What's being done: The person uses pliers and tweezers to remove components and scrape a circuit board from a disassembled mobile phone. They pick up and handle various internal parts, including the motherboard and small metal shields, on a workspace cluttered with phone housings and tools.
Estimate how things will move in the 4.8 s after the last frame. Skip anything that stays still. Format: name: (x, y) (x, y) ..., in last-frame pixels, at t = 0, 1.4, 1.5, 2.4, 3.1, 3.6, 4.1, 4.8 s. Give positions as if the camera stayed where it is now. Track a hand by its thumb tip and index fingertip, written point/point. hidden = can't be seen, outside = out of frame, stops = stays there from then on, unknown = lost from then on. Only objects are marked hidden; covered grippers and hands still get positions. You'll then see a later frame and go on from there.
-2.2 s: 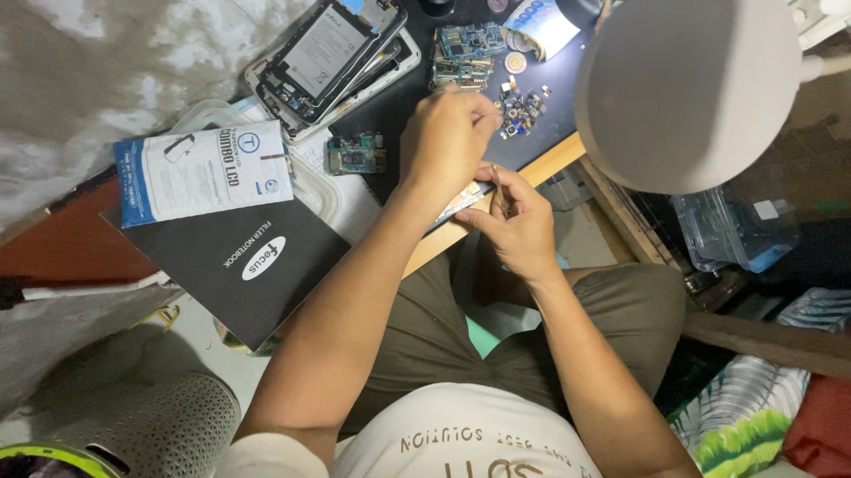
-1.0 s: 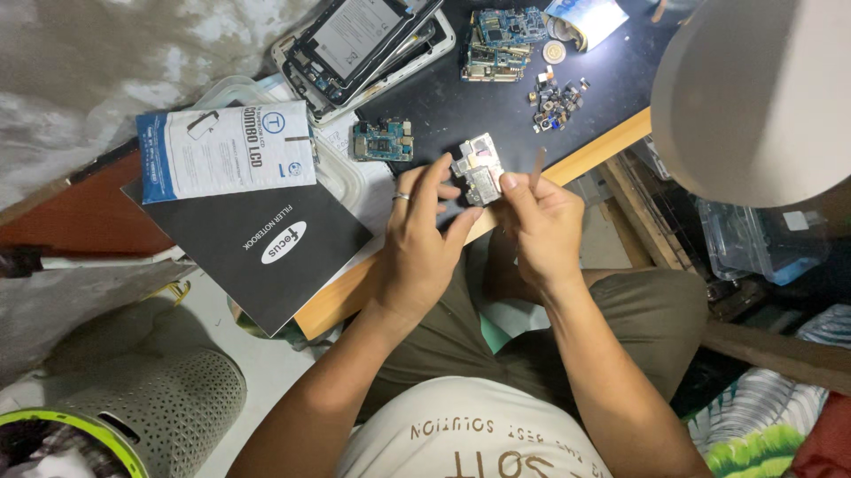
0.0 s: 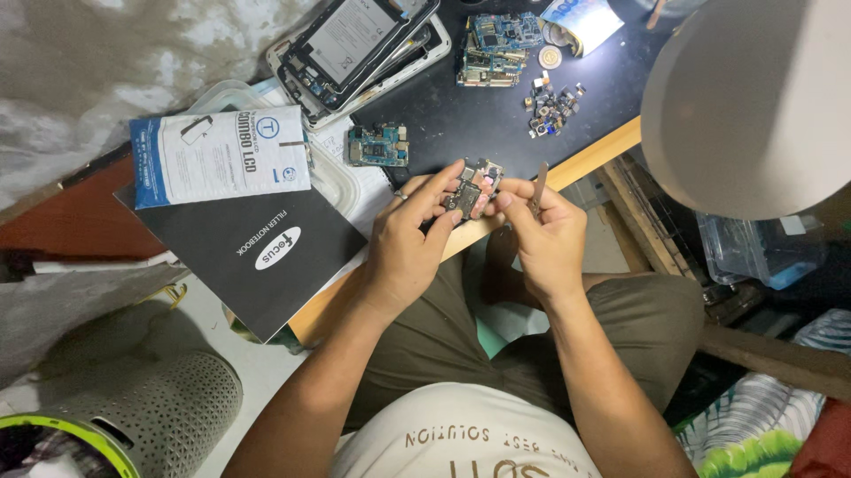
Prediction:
dark circuit board with copper foil: (473, 189) (477, 185) (477, 187) (463, 183) (458, 181) (462, 179) (453, 192) (450, 196)
metal tweezers: (537, 193) (538, 194) (539, 194) (530, 194) (528, 188) (538, 192) (465, 259) (486, 207)
left hand: (452, 212)/(459, 161) (461, 211)/(455, 165) (461, 211)/(456, 165) (456, 207)/(438, 160) (451, 205)/(434, 160) (457, 211)/(436, 162) (435, 197)/(447, 159) (436, 196)/(449, 167)
right hand: (502, 197)/(494, 184) (502, 191)/(499, 174) (501, 191)/(499, 173) (491, 197)/(485, 186) (496, 189)/(484, 182) (500, 190)/(493, 177) (459, 242)/(454, 219) (444, 230)/(476, 172)

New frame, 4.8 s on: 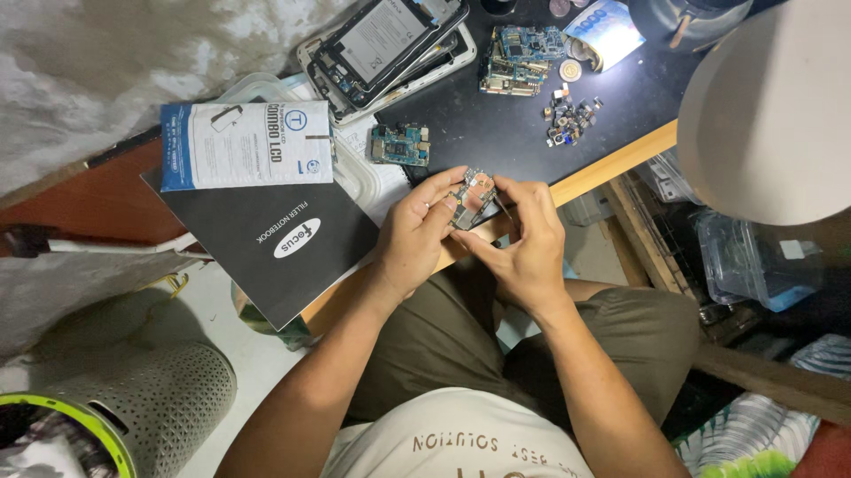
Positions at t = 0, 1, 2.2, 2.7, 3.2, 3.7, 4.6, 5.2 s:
dark circuit board with copper foil: (473, 198) hidden (537, 38) stops
blue circuit board: (400, 145) (400, 145) (418, 144) (440, 155) (500, 182) (496, 178) stops
metal tweezers: (505, 211) (544, 232) (533, 231) (533, 233) (552, 214) (547, 215) (580, 208) (568, 210)
right hand: (462, 232)/(498, 177) (499, 229)/(535, 182) (497, 229)/(515, 196) (499, 229)/(515, 199) (518, 211)/(514, 206) (517, 208)/(509, 210) (581, 196)/(566, 200) (546, 210)/(549, 201)

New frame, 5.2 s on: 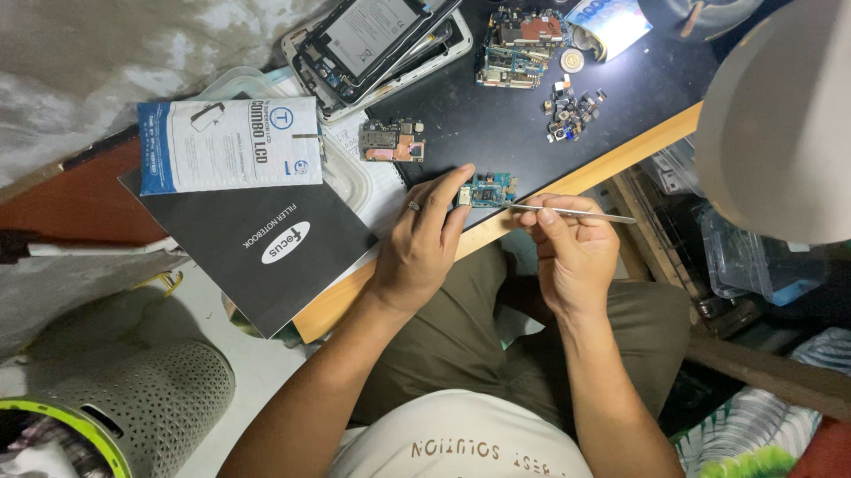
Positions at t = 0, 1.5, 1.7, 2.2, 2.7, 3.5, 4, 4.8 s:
metal tweezers: (569, 211) (530, 193) (530, 179) (574, 201) (539, 227) (544, 226) (523, 259) (518, 262)
left hand: (468, 209)/(463, 165) (470, 211)/(461, 168) (479, 215)/(468, 180) (490, 222)/(472, 197) (490, 221)/(476, 203) (489, 223)/(478, 206) (483, 221)/(477, 204) (482, 218)/(476, 205)
right hand: (546, 211)/(549, 202) (507, 194)/(511, 180) (502, 193)/(500, 178) (567, 196)/(552, 184) (522, 216)/(532, 210) (525, 214)/(536, 209) (499, 228)/(509, 225) (494, 226)/(504, 225)

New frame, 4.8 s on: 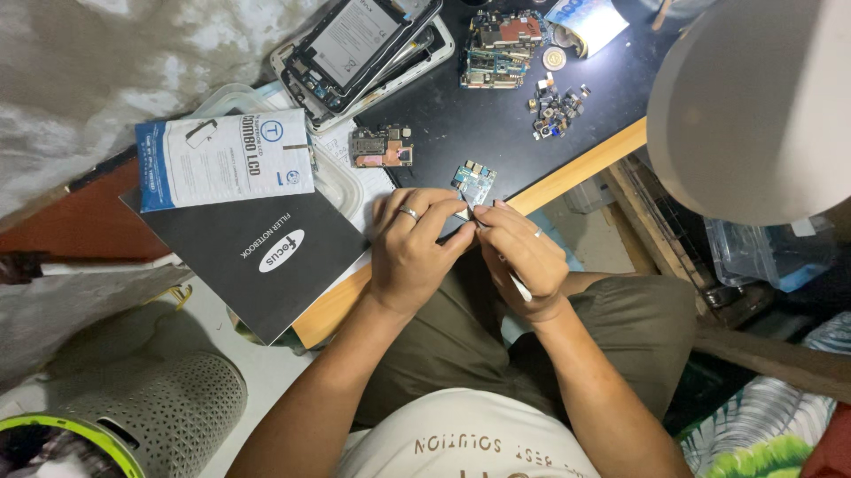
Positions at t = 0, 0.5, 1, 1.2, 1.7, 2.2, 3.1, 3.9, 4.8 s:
metal tweezers: (504, 260) (506, 268) (512, 289) (513, 289) (514, 277) (512, 259) (508, 254) (519, 239) (553, 225)
left hand: (468, 220)/(460, 207) (468, 220)/(460, 206) (467, 222)/(460, 207) (467, 221)/(460, 207) (467, 224)/(461, 207) (471, 221)/(474, 201) (471, 222)/(475, 202) (472, 224)/(473, 205) (448, 204)/(448, 184)
right hand: (479, 227)/(487, 225) (479, 229)/(483, 226) (478, 230)/(475, 221) (479, 230)/(476, 222) (481, 228)/(482, 218) (487, 221)/(494, 213) (482, 220)/(487, 210) (497, 213)/(500, 202) (530, 209)/(531, 197)

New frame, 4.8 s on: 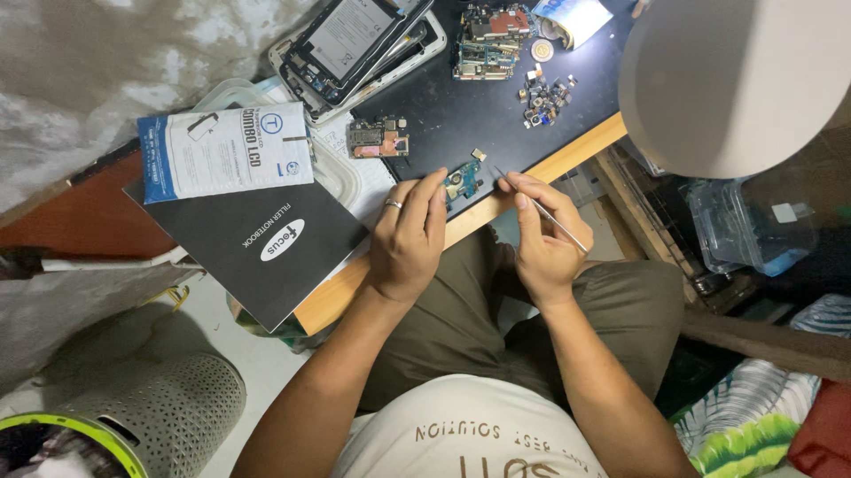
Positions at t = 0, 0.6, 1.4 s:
blue circuit board: (460, 182) (463, 198) (457, 201)
metal tweezers: (543, 211) (518, 183) (514, 193)
small square metal component: (479, 155) (486, 143) (497, 126)
right hand: (520, 196)/(521, 184) (501, 170)/(493, 150) (494, 182)/(488, 163)

